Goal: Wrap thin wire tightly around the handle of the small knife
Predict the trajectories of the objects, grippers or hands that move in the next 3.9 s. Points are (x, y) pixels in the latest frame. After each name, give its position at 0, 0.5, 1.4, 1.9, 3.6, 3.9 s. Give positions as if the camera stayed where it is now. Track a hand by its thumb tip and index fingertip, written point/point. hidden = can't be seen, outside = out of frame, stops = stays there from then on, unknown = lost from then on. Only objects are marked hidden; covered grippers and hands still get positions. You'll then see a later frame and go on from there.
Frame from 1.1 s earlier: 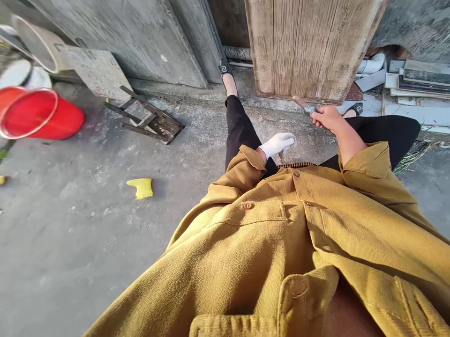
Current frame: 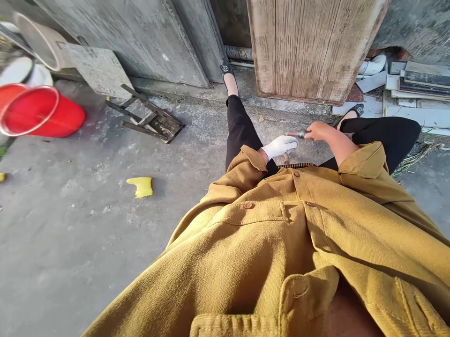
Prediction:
wooden branch handle wrapped with wire: (304, 135) (303, 131) (305, 130) (304, 142) (297, 136) (295, 127)
left hand: (298, 146)/(295, 150) (298, 138)/(292, 143) (295, 136)/(293, 141) (297, 145)/(294, 148) unknown
right hand: (301, 139)/(308, 140) (302, 138)/(309, 139) (302, 138)/(310, 139) (306, 145)/(310, 145) (297, 141)/(301, 143) (290, 130)/(299, 133)

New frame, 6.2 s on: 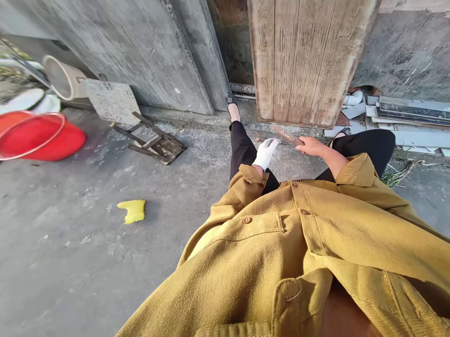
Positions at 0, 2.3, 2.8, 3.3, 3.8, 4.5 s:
wooden branch handle wrapped with wire: (295, 141) (296, 149) (291, 155) (294, 158) (293, 149) (294, 165)
coil of thin wire: hidden hidden (272, 161) (283, 162) (283, 158) (282, 152)
right hand: (296, 149)/(299, 148) (295, 154)/(295, 153) (294, 160)/(289, 158) (296, 160)/(296, 160) (294, 154)/(289, 151) (297, 167)/(294, 170)

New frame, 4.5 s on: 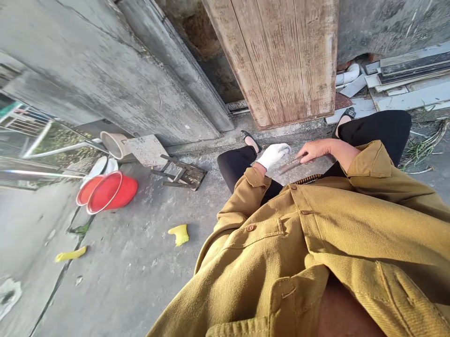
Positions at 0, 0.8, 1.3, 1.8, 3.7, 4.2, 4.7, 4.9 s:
wooden branch handle wrapped with wire: (298, 161) (298, 159) (304, 150) (297, 147) (296, 156) (302, 159) (299, 137) (299, 141)
coil of thin wire: (284, 152) (282, 155) (283, 158) (284, 161) (285, 165) (292, 168) (288, 163) (293, 170)
right hand: (302, 163)/(300, 165) (299, 161)/(299, 164) (306, 152)/(306, 154) (297, 150)/(294, 152) (298, 159)/(293, 159) (306, 161)/(304, 159) (298, 144)/(295, 143) (299, 145)/(298, 143)

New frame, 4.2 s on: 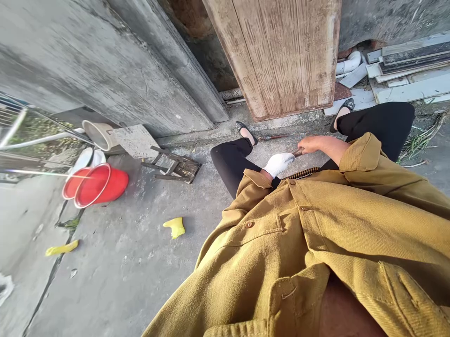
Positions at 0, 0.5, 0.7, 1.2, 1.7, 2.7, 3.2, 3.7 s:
wooden branch handle wrapped with wire: (299, 152) (297, 129) (297, 134) (299, 160) (294, 135) (305, 119) (304, 152) (298, 127)
coil of thin wire: (288, 161) (285, 156) (290, 164) (280, 153) (288, 162) (287, 161) (279, 149) (288, 158)
left hand: (293, 158)/(296, 161) (293, 152)/(295, 157) (298, 159)/(299, 163) (290, 149)/(292, 152) (298, 155)/(298, 160) (297, 154)/(297, 161) (288, 144)/(291, 148) (296, 155)/(297, 158)
right hand: (303, 154)/(301, 152) (295, 136)/(292, 136) (296, 138)/(295, 136) (304, 162)/(299, 161) (290, 140)/(290, 139) (300, 119)/(299, 119) (308, 153)/(305, 153) (293, 131)/(292, 131)

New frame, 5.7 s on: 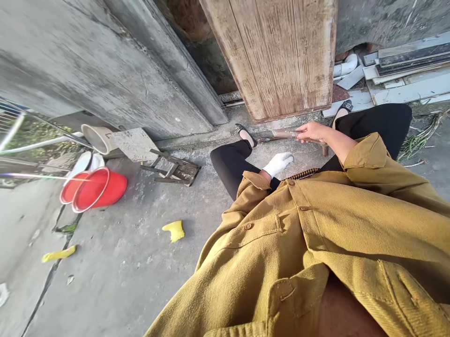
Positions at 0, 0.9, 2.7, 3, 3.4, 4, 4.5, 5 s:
wooden branch handle wrapped with wire: (297, 135) (295, 134) (298, 162) (294, 142) (297, 149) (292, 125) (291, 93) (390, 31)
coil of thin wire: (288, 159) hidden (282, 155) (282, 157) (280, 153) (277, 148) (258, 126) (251, 125)
right hand: (295, 139)/(290, 136) (294, 142)/(287, 137) (304, 164)/(298, 164) (297, 146)/(288, 144) (299, 154)/(298, 152) (292, 130)/(285, 128) (291, 90)/(283, 91) (400, 17)/(386, 19)

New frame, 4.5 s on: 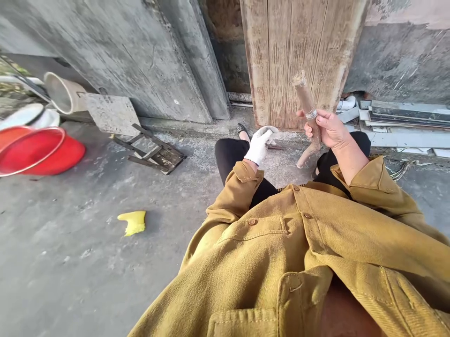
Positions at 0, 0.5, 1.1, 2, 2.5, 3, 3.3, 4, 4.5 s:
wooden branch handle wrapped with wire: (311, 116) (389, 94) (318, 97) (294, 121) (292, 122) (292, 148) (296, 119) (292, 127) (290, 137)
coil of thin wire: (269, 135) (261, 133) (259, 106) (280, 133) (279, 136) (278, 140) (277, 137) (274, 136) (280, 143)
left hand: (274, 125)/(277, 131) (267, 132)/(269, 139) (269, 110)/(273, 109) (282, 135)/(284, 139) (283, 138)/(285, 143) (281, 140)/(281, 143) (278, 137)/(280, 141) (279, 137)/(279, 142) (281, 143)/(282, 146)
right hand: (314, 114)/(303, 113) (396, 87)/(388, 85) (314, 96)/(311, 95) (292, 122)/(292, 126) (292, 127)/(290, 131) (295, 149)/(295, 150) (293, 123)/(295, 123) (292, 131)/(291, 132) (290, 140)/(290, 140)

